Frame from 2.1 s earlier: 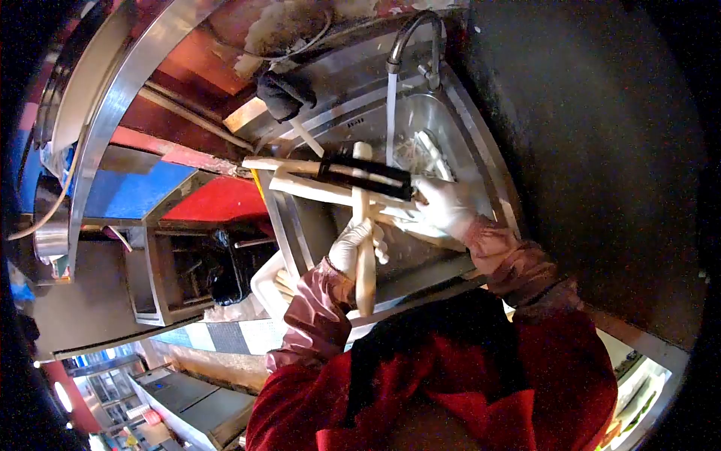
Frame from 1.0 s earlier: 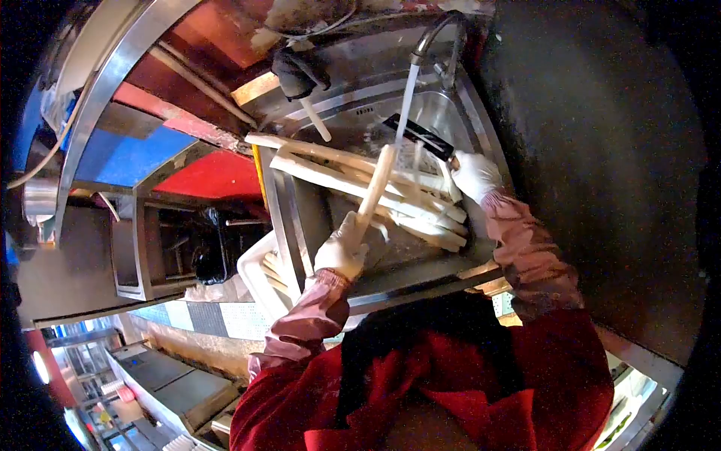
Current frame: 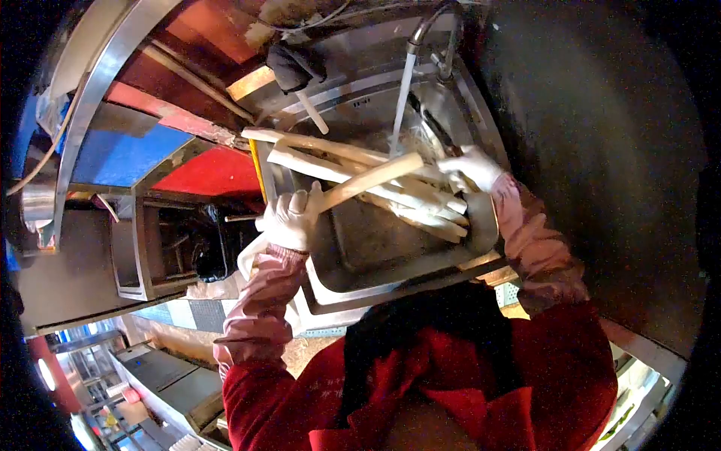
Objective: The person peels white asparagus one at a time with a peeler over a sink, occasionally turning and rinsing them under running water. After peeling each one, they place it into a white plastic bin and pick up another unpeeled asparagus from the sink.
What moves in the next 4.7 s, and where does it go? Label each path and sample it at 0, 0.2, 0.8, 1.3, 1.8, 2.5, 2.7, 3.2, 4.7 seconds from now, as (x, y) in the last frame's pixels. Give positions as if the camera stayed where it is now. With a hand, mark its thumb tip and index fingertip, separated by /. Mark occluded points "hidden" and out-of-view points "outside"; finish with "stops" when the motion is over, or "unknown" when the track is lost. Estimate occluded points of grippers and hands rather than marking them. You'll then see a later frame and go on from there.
black peeler knife: (434, 124) (400, 118) (392, 126) (412, 118) (423, 124) (415, 113) (389, 149) (422, 115) (419, 127)
long curved white asparagus: (344, 192) (352, 191) (375, 163) (372, 197) (369, 191) (366, 203) (363, 205) (375, 199) (362, 209)
left hand: (306, 203)/(316, 183) (317, 184)/(321, 178) (382, 173)/(389, 170) (387, 242)/(383, 217) (374, 230)/(366, 208) (371, 247)/(390, 226) (376, 224)/(379, 210) (371, 216)/(385, 203) (350, 210)/(375, 222)
right hand: (443, 165)/(444, 168) (428, 157)/(415, 179) (402, 208)/(402, 195) (446, 151)/(449, 141) (449, 157)/(453, 150) (445, 150)/(446, 141) (416, 187)/(424, 178) (442, 158)/(450, 151) (447, 161)/(452, 155)

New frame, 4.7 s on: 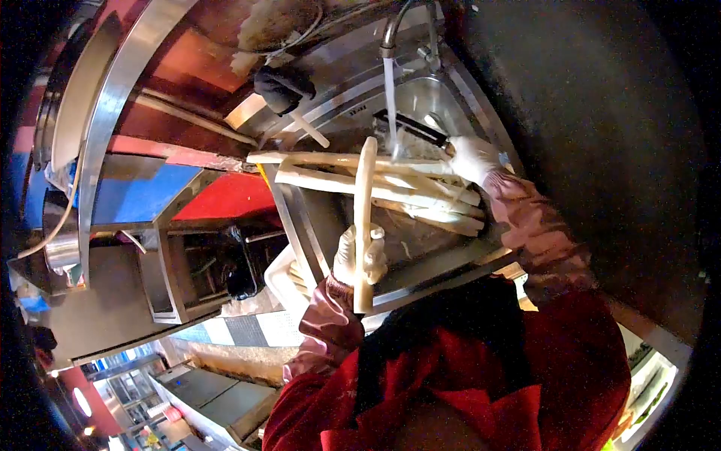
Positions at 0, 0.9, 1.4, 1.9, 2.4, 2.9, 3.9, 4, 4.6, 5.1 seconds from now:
black peeler knife: (415, 127) (424, 127) (424, 149) (414, 176) (493, 186) (508, 180) (365, 231) (388, 161) (426, 129) (410, 136)
long curved white asparagus: (363, 221) (360, 220) (323, 266) (306, 293) hidden hidden hidden hidden hidden hidden
slender white asparagus: (433, 167) (433, 167) (433, 167) (433, 167) (433, 167) (425, 124) (356, 370) (366, 413) (351, 323) (353, 320)
left hand: (352, 224)/(377, 232) (342, 220)/(382, 210) (303, 274)/(340, 256) (319, 296)/(319, 298) (443, 174)/(439, 168) (435, 155)/(436, 150) (354, 235)/(384, 229) (356, 254)/(393, 244) (366, 257)/(388, 253) (348, 242)/(381, 229)
right hand: (447, 158)/(453, 150) (445, 172)/(450, 166) (442, 189)/(446, 185) (431, 218)/(439, 216) (490, 232)/(496, 233) (507, 232)/(510, 232) (422, 234)/(414, 208) (438, 194)/(434, 174) (462, 171)/(464, 162) (447, 174)/(450, 162)

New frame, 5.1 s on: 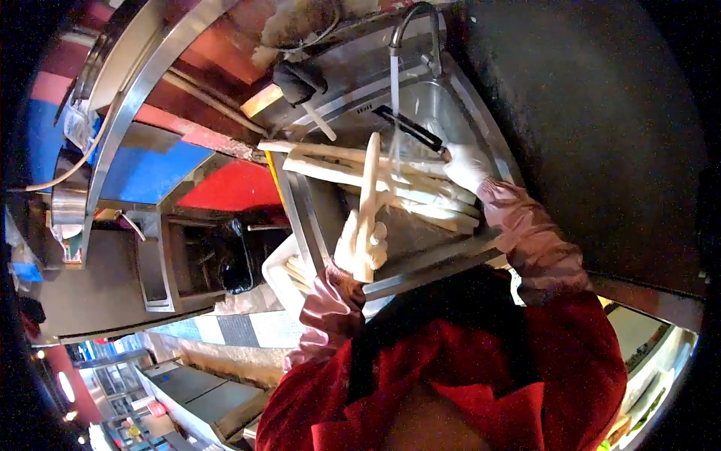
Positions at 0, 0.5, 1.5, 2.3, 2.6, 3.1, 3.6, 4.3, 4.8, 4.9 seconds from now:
black peeler knife: (412, 129) (423, 127) (412, 132) (396, 152) (375, 173) (399, 142) (399, 147) (404, 121) (413, 123) (410, 120)
slender white asparagus: (367, 206) (368, 204) (369, 211) (372, 180) (378, 202) (378, 209) (372, 206) (362, 207) (368, 209) (366, 211)
left hand: (352, 213)/(383, 203) (358, 214)/(381, 198) (359, 210)/(372, 212) (356, 160)/(383, 158) (364, 186)/(382, 203) (391, 212)/(390, 199) (366, 193)/(387, 195) (358, 206)/(372, 206) (371, 215)/(365, 221) (369, 216)/(362, 222)
right hand: (445, 163)/(447, 154) (450, 159)/(451, 150) (442, 162)/(438, 155) (406, 210)/(410, 205) (424, 185)/(425, 171) (446, 167)/(442, 160) (435, 175)/(436, 164) (433, 160)/(438, 152) (434, 163)/(439, 162) (426, 165)/(429, 168)

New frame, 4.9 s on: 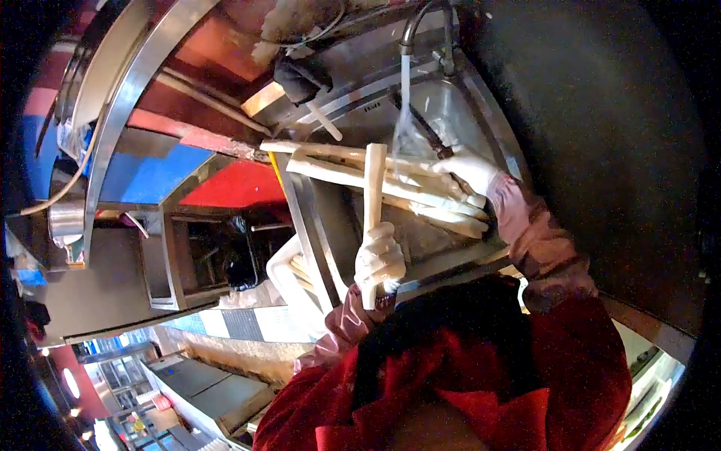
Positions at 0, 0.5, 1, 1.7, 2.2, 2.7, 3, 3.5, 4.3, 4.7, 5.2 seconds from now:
black peeler knife: (420, 124) (436, 172) (453, 172) (492, 168) (437, 156) (448, 140) (452, 138) (446, 144) (406, 159) (419, 124) (415, 124)
slender white asparagus: (372, 224) (287, 304) hidden hidden hidden hidden hidden hidden hidden hidden hidden
thick white asparagus: hidden hidden (365, 220) (389, 210) (376, 211) (391, 202) (406, 188) (383, 222) (380, 210) (388, 201) (382, 207)
left hand: (375, 230)/(368, 237) (284, 300)/(300, 299) (306, 242)/(301, 235) (394, 217)/(393, 210) (388, 227)/(389, 208) (401, 223)/(402, 200) (398, 226)/(404, 203) (392, 209)/(399, 194) (392, 229)/(394, 205) (399, 238)/(392, 207) (399, 243)/(387, 215)
right hand: (436, 173)/(439, 175) (444, 209)/(450, 208) (462, 224)/(467, 223) (491, 219)/(496, 219) (456, 208)/(464, 205) (462, 205)/(469, 210) (464, 188)/(467, 195) (459, 208)/(463, 213) (441, 191)/(443, 179) (455, 159)/(458, 152) (437, 178)/(438, 164)

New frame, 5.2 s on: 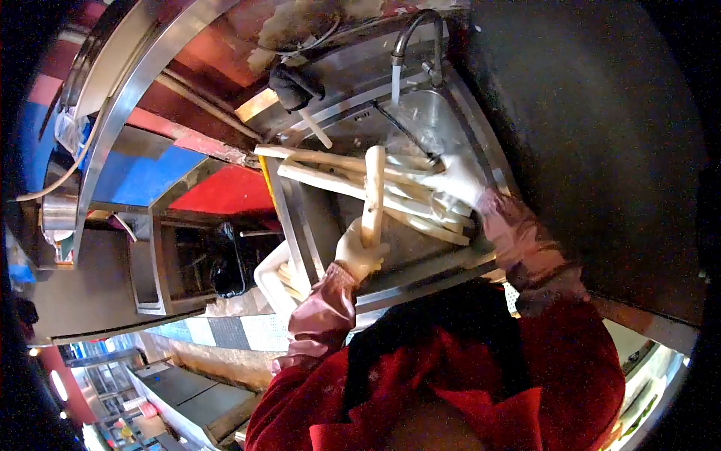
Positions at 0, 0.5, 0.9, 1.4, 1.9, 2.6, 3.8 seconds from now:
black peeler knife: (404, 132) (402, 117) (405, 143) (411, 143) (423, 139) (406, 126) (379, 165)
thick white asparagus: (372, 211) (384, 207) (368, 220) (365, 212) (363, 207) (384, 155) (372, 185)
left hand: (388, 246)/(376, 220) (367, 226)/(399, 220) (383, 255)/(386, 234) (374, 239)/(363, 235) (358, 242)/(346, 228) (361, 142)/(378, 136) (379, 206)/(360, 178)
right hand: (425, 183)/(426, 171) (394, 165)/(388, 168) (431, 179)/(430, 168) (447, 175)/(445, 165) (440, 174)/(447, 168) (408, 202)/(400, 187) (427, 190)/(425, 175)

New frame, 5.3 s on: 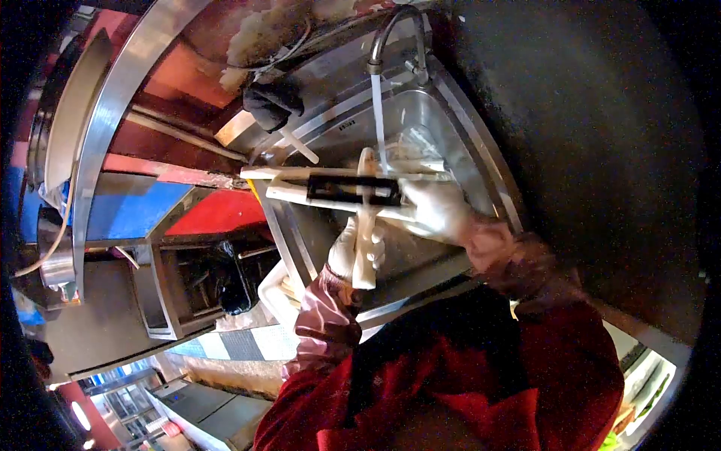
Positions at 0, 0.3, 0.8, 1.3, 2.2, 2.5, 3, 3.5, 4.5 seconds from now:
black peeler knife: (357, 191) (380, 160) (392, 152) (384, 138) (384, 150) (360, 189) (400, 136) (398, 207) (471, 167)
thick white asparagus: (365, 218) (359, 221) (360, 222) (382, 226) (368, 224) (359, 220) (334, 238) (274, 313) hidden
left hand: (348, 219)/(375, 213) (349, 216)/(378, 214) (349, 240)/(382, 221) (400, 254)/(391, 235) (385, 265)/(382, 228) (349, 229)/(374, 227) (320, 245)/(357, 234) (271, 323)/(286, 305) (430, 169)/(427, 163)
right hand: (411, 202)/(406, 186) (422, 190)/(422, 177) (433, 181)/(428, 169) (381, 169)/(384, 171) (425, 176)/(422, 166) (408, 208)/(412, 194) (408, 170)/(412, 169) (420, 240)/(425, 239) (477, 215)/(481, 213)

